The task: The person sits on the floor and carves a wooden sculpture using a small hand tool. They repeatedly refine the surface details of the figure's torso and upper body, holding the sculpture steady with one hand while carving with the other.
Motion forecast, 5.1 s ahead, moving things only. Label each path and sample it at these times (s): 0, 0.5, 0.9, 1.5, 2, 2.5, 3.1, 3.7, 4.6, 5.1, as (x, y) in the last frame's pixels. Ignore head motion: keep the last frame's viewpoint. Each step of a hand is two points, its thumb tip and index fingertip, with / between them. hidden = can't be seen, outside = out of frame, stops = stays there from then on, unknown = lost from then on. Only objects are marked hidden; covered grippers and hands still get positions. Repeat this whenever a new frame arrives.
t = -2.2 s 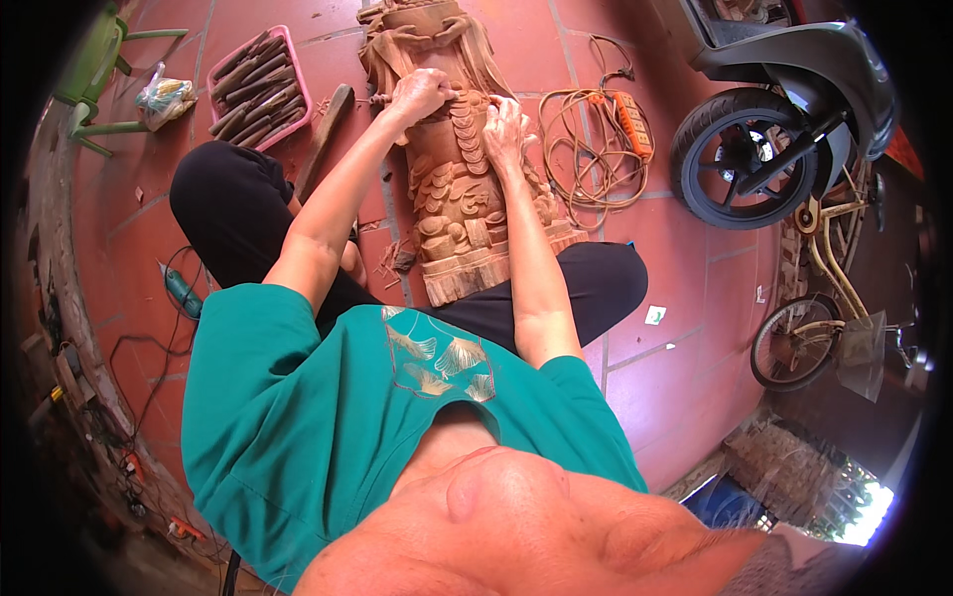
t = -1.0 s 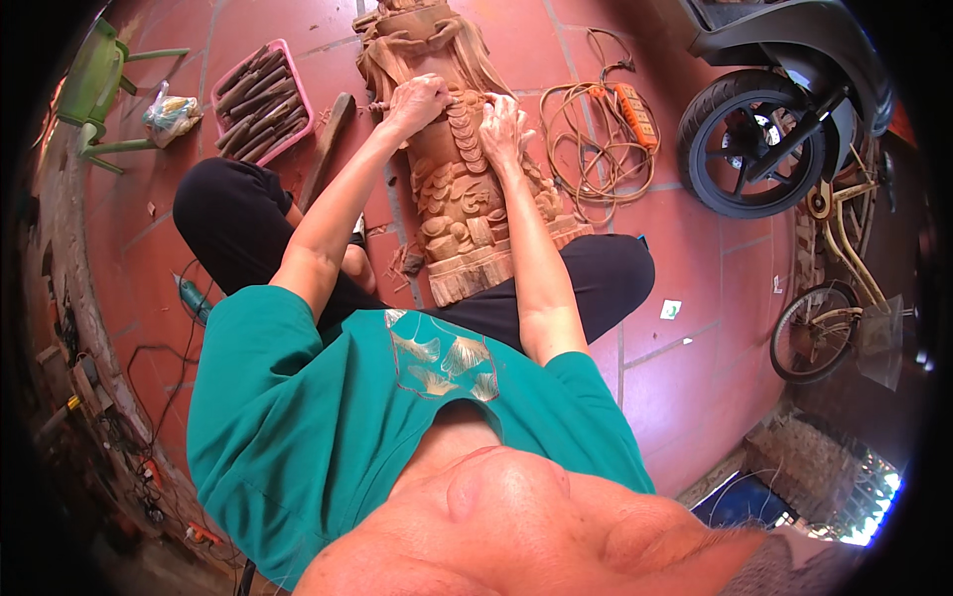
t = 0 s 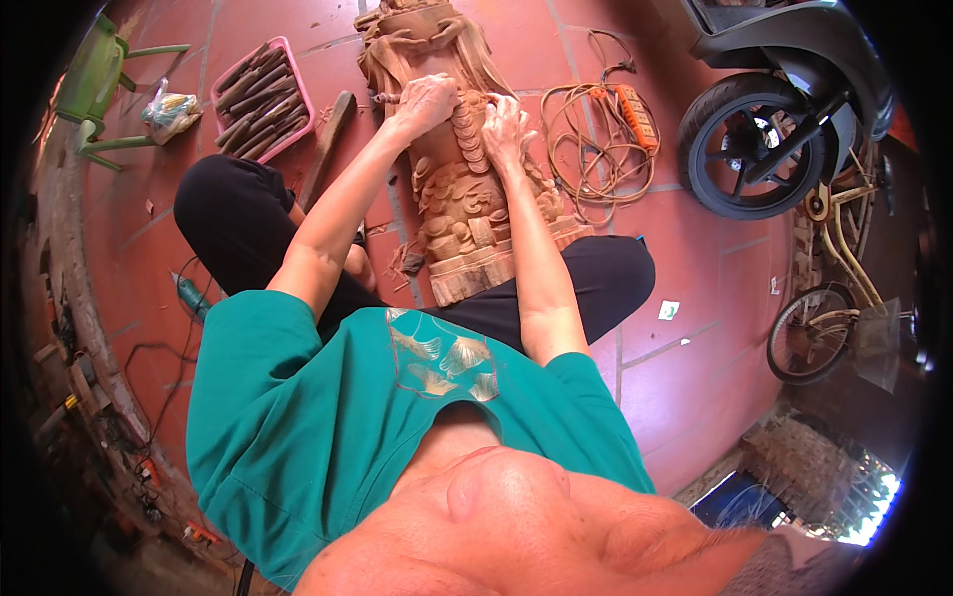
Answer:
small wooden-handled carving chisel: (408, 98) (426, 96) (395, 108) (399, 107) (371, 104) (400, 109) (392, 114) (389, 117) (388, 111) (387, 106)
left hand: (455, 96)/(448, 92) (465, 92)/(460, 92) (439, 98)/(429, 96) (444, 94)/(435, 93) (411, 83)/(400, 83) (445, 98)/(437, 98) (435, 100)/(426, 97) stops

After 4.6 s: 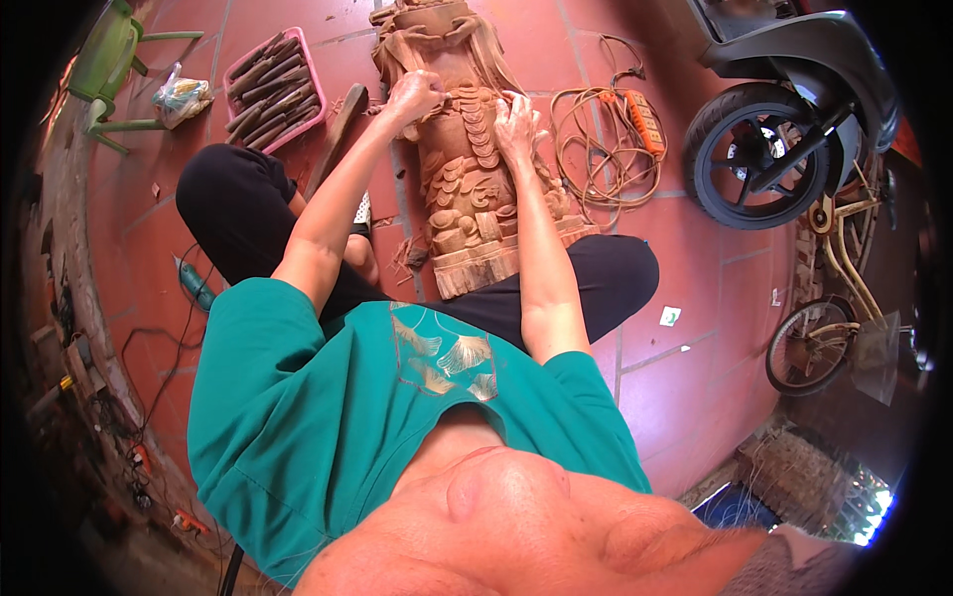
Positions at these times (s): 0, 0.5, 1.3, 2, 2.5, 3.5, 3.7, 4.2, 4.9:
small wooden-handled carving chisel: (399, 106) (399, 100) (416, 107) (518, 130) (544, 134) (515, 158) (515, 151) (537, 129) (538, 123)
left hand: (441, 96)/(438, 93) (441, 96)/(443, 93) (433, 97)/(436, 94) (459, 106)/(463, 92) (436, 114)/(436, 100) (443, 116)/(445, 112) stops
right hand: (499, 101)/(506, 95) (501, 102)/(508, 96) (523, 94)/(529, 88) (538, 95)/(527, 94) (522, 115)/(524, 114) (498, 151)/(507, 150) (503, 147)/(510, 145) (517, 127)/(524, 126) (524, 111)/(530, 113)

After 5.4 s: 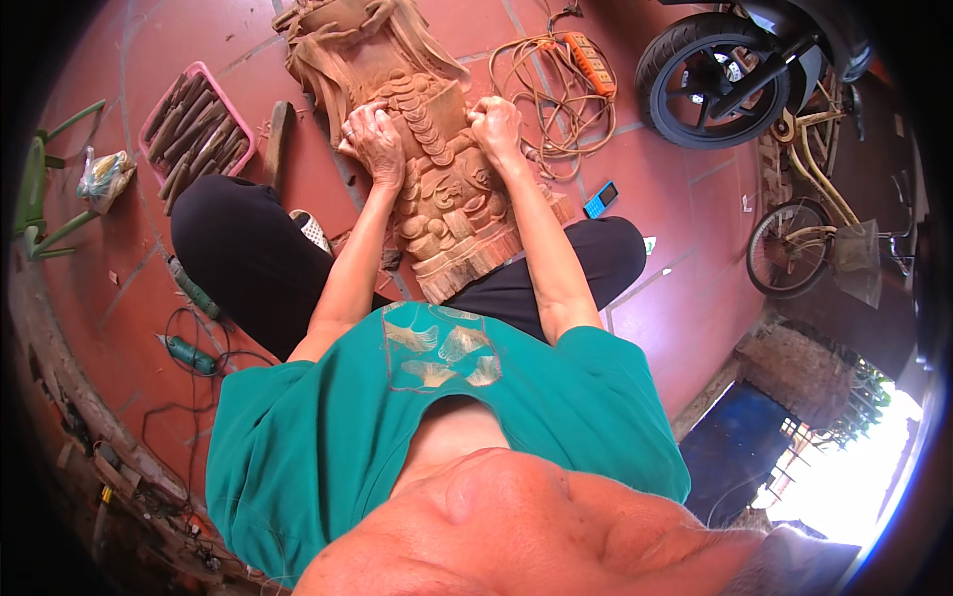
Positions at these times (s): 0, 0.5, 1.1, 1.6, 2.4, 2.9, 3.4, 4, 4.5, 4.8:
small wooden-handled carving chisel: (485, 116) (485, 94) (484, 105) (479, 110) (475, 116) (469, 102) (463, 116) (458, 117) (445, 104) (463, 128)
right hand: (468, 111)/(473, 111) (467, 89)/(471, 90) (471, 103)/(475, 104) (462, 104)/(469, 105) (461, 111)/(469, 113) (457, 98)/(464, 100) (456, 119)/(459, 113) (449, 116)/(452, 114) (438, 104)/(443, 103) (449, 126)/(455, 124)

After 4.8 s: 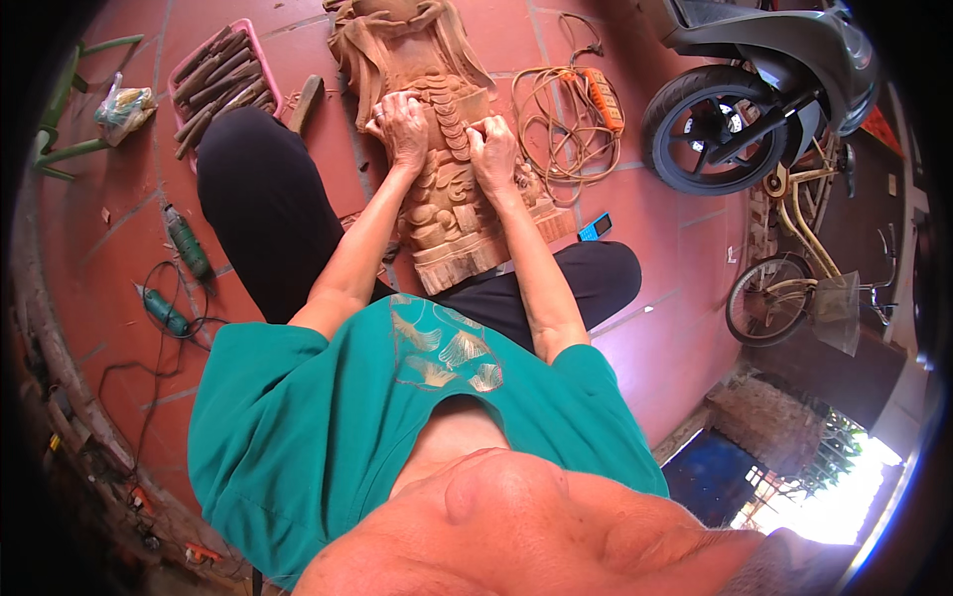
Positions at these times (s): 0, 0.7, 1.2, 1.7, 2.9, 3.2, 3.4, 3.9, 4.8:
small wooden-handled carving chisel: (482, 133) (479, 124) (492, 112) (490, 120) (491, 121) (486, 123) (484, 124) (490, 124) (500, 127)
right hand: (471, 129)/(476, 128) (468, 120)/(471, 120) (481, 123)/(484, 125) (481, 128)/(481, 129) (482, 130)/(481, 130) (479, 133)/(477, 133) (478, 132)/(478, 132) (482, 132)/(480, 132) (494, 123)/(493, 117)

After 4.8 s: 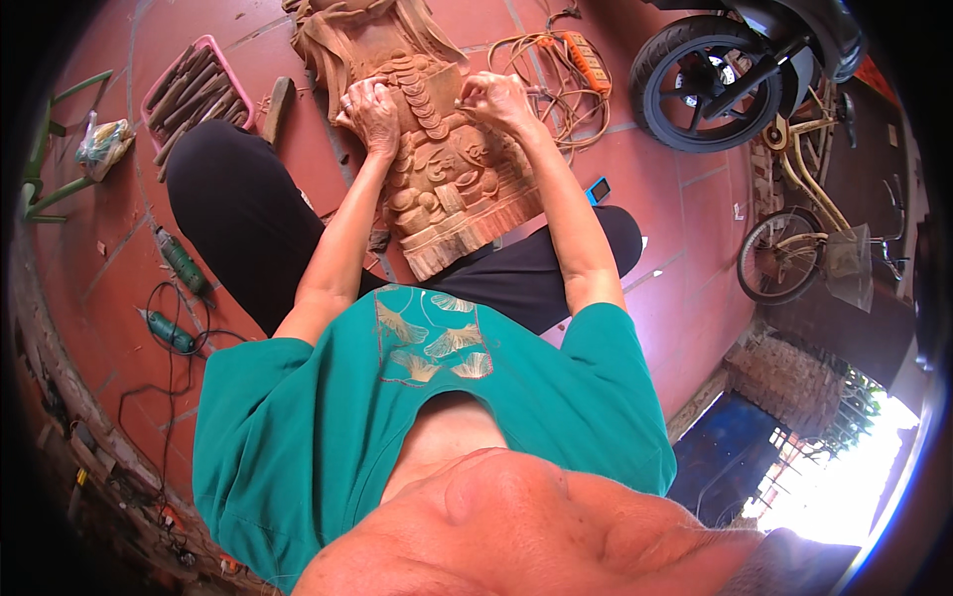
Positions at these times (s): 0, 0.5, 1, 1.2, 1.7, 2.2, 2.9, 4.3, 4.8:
small wooden-handled carving chisel: (476, 101) (503, 91) (501, 95) (521, 114) (503, 112) (493, 104) (488, 104) (418, 113) (347, 122)
left hand: (379, 86)/(380, 80) (379, 86)/(381, 80) (376, 86)/(381, 80) (376, 86)/(381, 81) (376, 86)/(381, 81) (377, 84)/(381, 79) (376, 84)/(381, 80) (419, 87)/(418, 74) (356, 103)/(355, 94)
right hand: (469, 98)/(468, 92) (489, 92)/(489, 94) (488, 102)/(491, 104) (507, 114)/(513, 112) (476, 109)/(484, 104) (474, 98)/(488, 101) (470, 103)/(481, 103) (425, 76)/(423, 60) (445, 64)/(455, 51)

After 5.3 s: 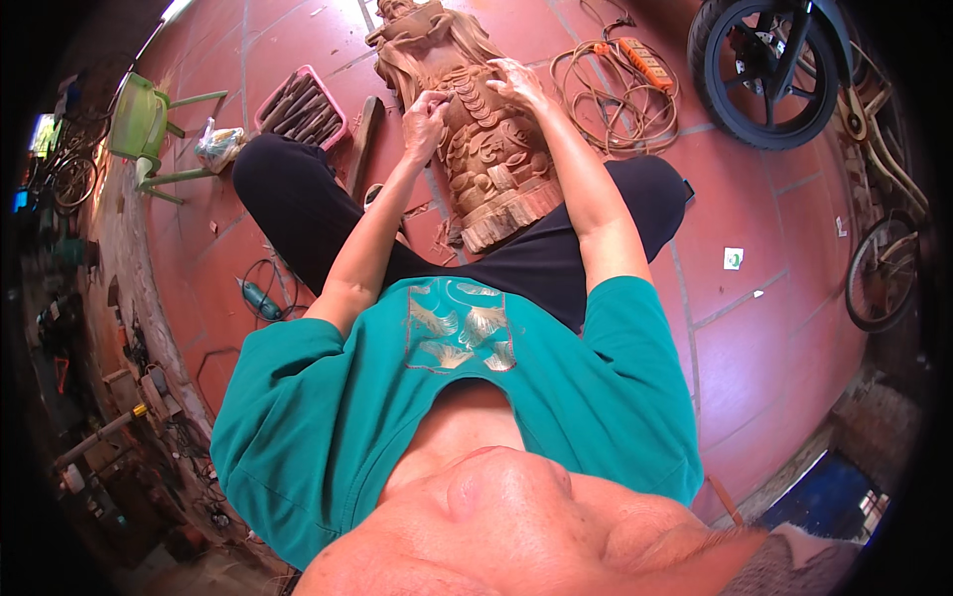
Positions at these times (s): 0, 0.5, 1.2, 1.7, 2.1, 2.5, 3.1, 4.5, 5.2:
small wooden-handled carving chisel: (436, 127) (433, 120) (437, 129) (437, 133) (432, 142) (420, 138) (428, 140) (417, 159) (422, 152)
left hand: (446, 106)/(443, 100) (450, 97)/(444, 96) (459, 120)/(461, 117) (469, 124)/(469, 121) (467, 122)/(468, 120) (457, 123)/(458, 117) (465, 125)/(468, 122) (451, 135)/(456, 132) (448, 136)/(452, 135)
right hand: (484, 83)/(489, 60) (478, 84)/(484, 66) (477, 86)/(484, 70) (482, 88)/(485, 65) (504, 85)/(507, 64) (510, 88)/(508, 70) (518, 93)/(513, 75) (516, 93)/(518, 85) (519, 88)/(522, 81)

